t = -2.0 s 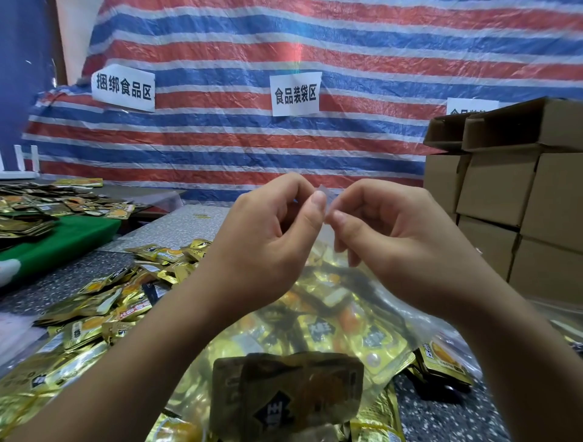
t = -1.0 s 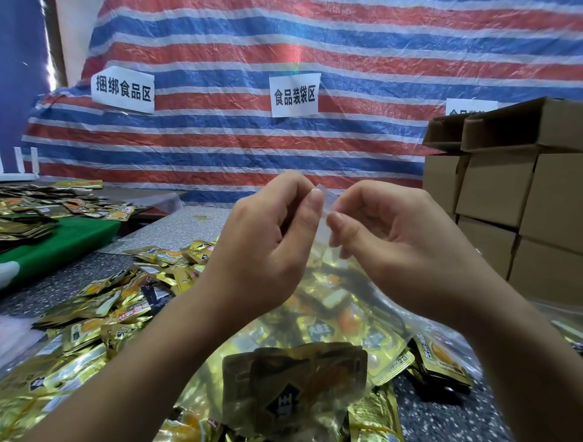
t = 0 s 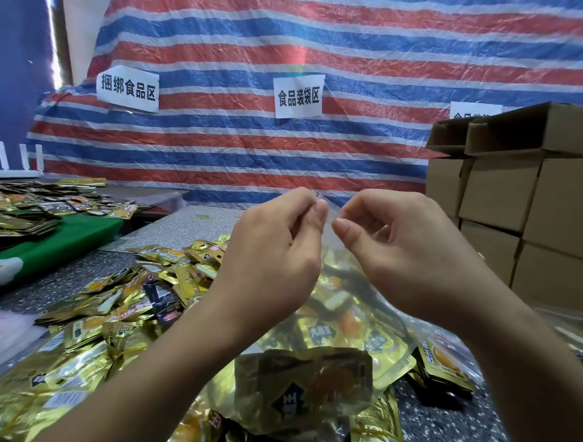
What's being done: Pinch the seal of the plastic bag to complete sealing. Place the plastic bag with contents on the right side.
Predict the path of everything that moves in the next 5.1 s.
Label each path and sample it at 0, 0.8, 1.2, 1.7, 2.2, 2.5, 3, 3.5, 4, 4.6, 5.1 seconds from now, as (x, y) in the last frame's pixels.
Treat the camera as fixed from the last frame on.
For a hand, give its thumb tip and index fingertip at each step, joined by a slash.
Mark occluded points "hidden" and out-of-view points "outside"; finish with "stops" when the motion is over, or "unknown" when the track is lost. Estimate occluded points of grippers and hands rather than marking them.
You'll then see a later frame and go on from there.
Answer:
clear zip bag with gold packets: hidden hidden hidden hidden hidden (300, 348) (348, 282) (438, 295) (466, 333) stops
left hand: (323, 205)/(315, 240) (248, 156)/(252, 195) (236, 154)/(244, 192) (228, 146)/(238, 183) (293, 176)/(292, 208) (311, 189)/(304, 217) (290, 181)/(291, 193) (309, 199)/(313, 209) (337, 224)/(339, 244) (238, 299)/(235, 324) (39, 278)/(10, 298)
right hand: (332, 222)/(337, 241) (346, 227)/(353, 246) (358, 231)/(363, 245) (361, 226)/(375, 245) (287, 256)/(320, 269) (271, 297)/(297, 309) (348, 249)/(339, 248) (448, 286)/(450, 292) (395, 258)/(396, 263) (358, 252)/(375, 334) (327, 306)/(348, 372)

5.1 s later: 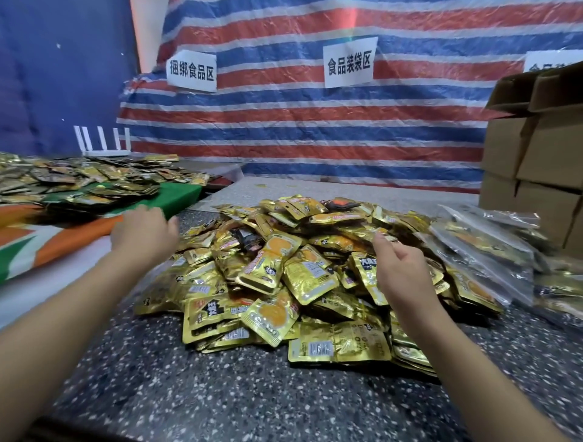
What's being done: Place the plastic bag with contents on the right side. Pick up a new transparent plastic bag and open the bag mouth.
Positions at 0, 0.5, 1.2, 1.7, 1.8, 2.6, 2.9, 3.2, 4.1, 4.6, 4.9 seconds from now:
clear zip bag: hidden hidden (260, 236) (359, 245) (359, 244) (359, 249) (360, 246) (360, 254) (365, 260) (369, 252) (366, 255)
left hand: (175, 214)/(158, 227) (140, 251)/(137, 257) (332, 199)/(336, 198) (408, 298)/(398, 254) (416, 293)/(402, 257) (397, 283)/(370, 286) (398, 281)/(366, 284) (390, 290)/(362, 296) (361, 252)/(355, 276) (386, 277)/(394, 270) (416, 320)/(382, 302)
right hand: (376, 231)/(390, 271) (366, 239)/(380, 284) (389, 222)/(377, 253) (398, 240)/(379, 245) (396, 247)/(381, 253) (378, 257)/(378, 270) (377, 260)/(376, 272) (373, 271)/(373, 283) (389, 258)/(398, 270) (409, 256)/(429, 275) (411, 245)/(415, 276)

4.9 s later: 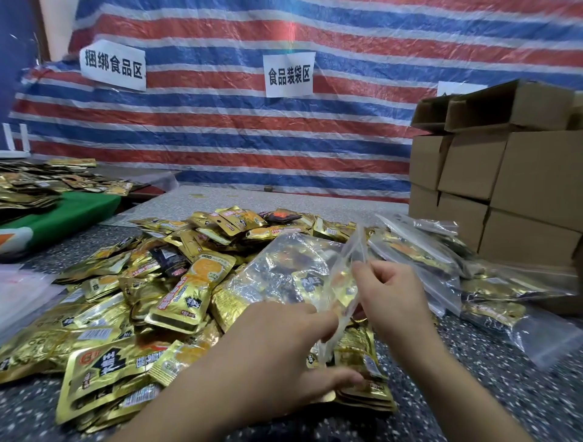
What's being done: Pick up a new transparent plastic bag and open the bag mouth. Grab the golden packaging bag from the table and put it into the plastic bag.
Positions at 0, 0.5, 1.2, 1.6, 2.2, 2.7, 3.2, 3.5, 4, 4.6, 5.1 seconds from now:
clear zip bag: (305, 278) (333, 272) (297, 292) (310, 335) (316, 337) (322, 333) (323, 322) (324, 326) (319, 340) (322, 329) (320, 305)
gold snack packet bundle: (303, 249) (303, 249) (303, 249) (303, 249) (291, 247) (333, 217) (364, 204) (366, 203) (323, 291) (326, 306) (318, 318)
left hand: (360, 358)/(324, 334) (313, 284)/(285, 307) (229, 211)/(227, 254) (270, 241)/(250, 297) (272, 262)/(243, 294) (266, 274)/(250, 294) (271, 271)/(261, 293) (273, 272)/(262, 296) (280, 256)/(270, 280) (283, 245)/(299, 263) (278, 241)/(289, 257)
right hand: (351, 263)/(357, 297) (386, 250)/(386, 246) (365, 238)/(331, 271) (320, 234)/(323, 238) (296, 255)/(303, 247) (326, 209)/(321, 215) (385, 196)/(357, 188) (383, 211)/(373, 192) (329, 303)/(316, 275) (332, 311)/(321, 302) (310, 272)/(320, 283)

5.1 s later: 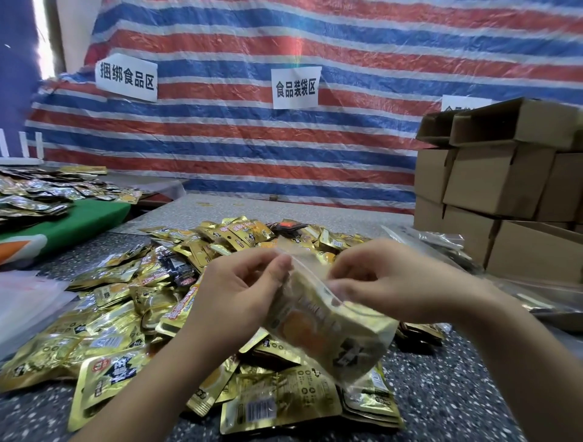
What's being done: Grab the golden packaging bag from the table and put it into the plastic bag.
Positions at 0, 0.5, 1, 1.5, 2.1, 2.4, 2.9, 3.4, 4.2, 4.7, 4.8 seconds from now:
clear zip bag: (328, 319) (305, 272) (268, 311) (262, 315) (260, 318) (262, 319) (259, 322) (259, 319) (260, 324) (268, 329) (269, 329)
gold snack packet bundle: (328, 333) (296, 327) (261, 359) (258, 362) (256, 363) (256, 364) (255, 369) (254, 368) (256, 371) (257, 377) (259, 380)
gold snack packet bundle: hidden hidden hidden hidden hidden hidden (347, 191) (336, 198) (299, 258) (303, 290) (309, 299)
left hand: (288, 256)/(298, 272) (273, 171)/(287, 190) (241, 223)/(256, 236) (241, 248)/(251, 255) (237, 244)/(248, 253) (238, 246)/(250, 252) (241, 247)/(250, 254) (239, 246)/(246, 254) (240, 245)/(249, 252) (251, 249)/(268, 252) (258, 253)/(275, 252)
right hand: (318, 286)/(327, 298) (340, 213)/(340, 212) (324, 219)/(323, 218) (291, 245)/(283, 234) (277, 251)/(281, 243) (294, 250)/(294, 244) (351, 180)/(339, 186) (346, 195)/(330, 186) (302, 258)/(289, 249) (303, 283)/(304, 284) (304, 289)/(304, 290)

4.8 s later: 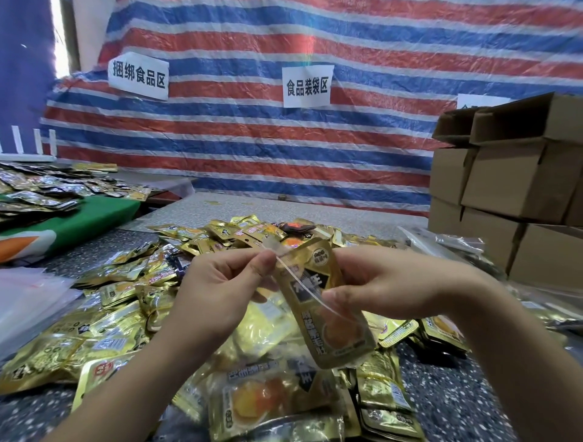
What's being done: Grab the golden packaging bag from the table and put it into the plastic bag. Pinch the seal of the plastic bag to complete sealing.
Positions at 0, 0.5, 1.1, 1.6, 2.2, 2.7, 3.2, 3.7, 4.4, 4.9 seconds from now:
clear zip bag: (282, 337) (285, 345) (306, 281) (318, 285) (325, 285) (327, 288) (327, 291) (326, 292) (322, 279) (306, 254)
gold snack packet bundle: (271, 394) (272, 398) (289, 365) (298, 344) (306, 343) (310, 348) (308, 351) (309, 350) (302, 340) (274, 326)
gold snack packet bundle: (323, 303) (305, 318) (317, 303) (329, 299) (338, 303) (340, 307) (337, 312) (338, 311) (332, 302) (303, 279)
left hand: (271, 253)/(290, 253) (273, 243)/(291, 250) (279, 156)/(297, 182) (322, 173)/(330, 198) (329, 172)/(333, 204) (337, 183)/(338, 205) (338, 189)/(337, 208) (335, 187)/(334, 208) (326, 171)/(330, 193) (280, 129)/(290, 155)
right hand: (320, 294)/(320, 294) (294, 295)/(318, 300) (341, 207)/(344, 212) (347, 200)/(350, 209) (343, 189)/(345, 210) (339, 196)/(338, 209) (337, 200)/(336, 212) (338, 198)/(338, 212) (342, 193)/(350, 214) (358, 189)/(366, 210)

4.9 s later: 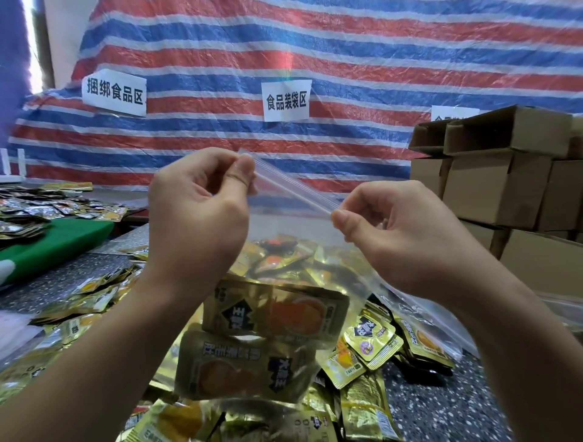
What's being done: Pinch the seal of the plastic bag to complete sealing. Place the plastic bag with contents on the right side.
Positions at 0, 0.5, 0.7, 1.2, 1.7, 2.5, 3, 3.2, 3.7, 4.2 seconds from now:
clear zip bag: (278, 283) (267, 274) (263, 275) (263, 276) (267, 288) (270, 323) (409, 202) (428, 235) (426, 274) (436, 282)
gold snack packet bundle: (244, 366) (228, 355) (220, 357) (221, 359) (225, 366) (234, 373) (367, 219) hidden hidden hidden
gold snack packet bundle: (276, 311) (255, 305) (250, 306) (251, 308) (260, 323) (280, 335) (391, 217) hidden hidden hidden
left hand: (245, 152)/(258, 179) (217, 143)/(231, 167) (212, 141)/(227, 164) (214, 139)/(231, 164) (236, 150)/(245, 180) (293, 195)/(285, 199) (289, 204)/(285, 187) (294, 212)/(291, 194) (305, 223)/(303, 215) (299, 231)/(299, 246)
right hand: (330, 211)/(339, 233) (330, 220)/(340, 237) (325, 224)/(339, 242) (328, 225)/(342, 245) (317, 230)/(351, 258) (267, 287)/(274, 302) (427, 199)/(419, 212) (441, 236)/(440, 247) (392, 274)/(400, 268) (358, 246)/(356, 262)

